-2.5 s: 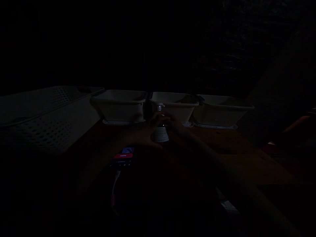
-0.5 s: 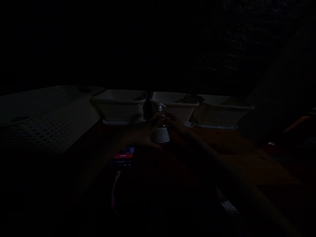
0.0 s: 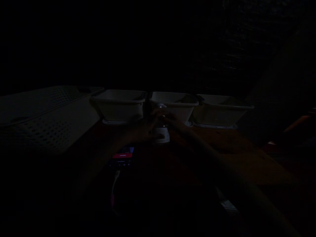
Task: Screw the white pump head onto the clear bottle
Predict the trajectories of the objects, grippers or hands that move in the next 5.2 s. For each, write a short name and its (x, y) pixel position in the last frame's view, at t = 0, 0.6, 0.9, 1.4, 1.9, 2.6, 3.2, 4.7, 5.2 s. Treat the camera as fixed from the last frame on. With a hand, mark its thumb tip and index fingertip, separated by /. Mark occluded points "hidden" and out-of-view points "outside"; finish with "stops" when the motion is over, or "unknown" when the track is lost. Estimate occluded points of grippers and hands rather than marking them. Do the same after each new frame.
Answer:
left hand: (163, 139)/(169, 114) (164, 134)/(161, 112) stops

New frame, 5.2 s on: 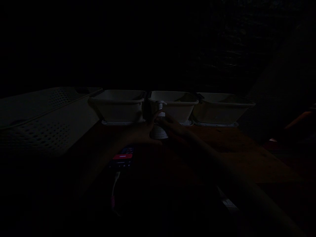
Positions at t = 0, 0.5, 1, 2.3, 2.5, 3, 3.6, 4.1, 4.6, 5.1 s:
right hand: (156, 120)/(154, 118) (156, 120)/(154, 117) (156, 120)/(154, 117) (156, 120)/(154, 118) (156, 120)/(154, 117) (156, 120)/(154, 118) (157, 118)/(154, 117) (157, 118)/(154, 117) (157, 117)/(154, 117) (160, 113)/(154, 115)

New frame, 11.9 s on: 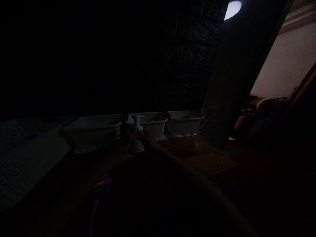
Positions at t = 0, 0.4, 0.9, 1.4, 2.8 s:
clear bottle with white pump: (138, 138) (137, 140) (136, 141) (136, 137) (157, 122)
left hand: (138, 152)/(139, 130) (137, 153)/(139, 132) (132, 155)/(137, 137) (127, 151)/(136, 140) (115, 135)/(118, 126)
right hand: (139, 132)/(136, 129) (134, 137)/(136, 131) (132, 141)/(137, 132) (133, 143)/(136, 126) (151, 126)/(159, 113)

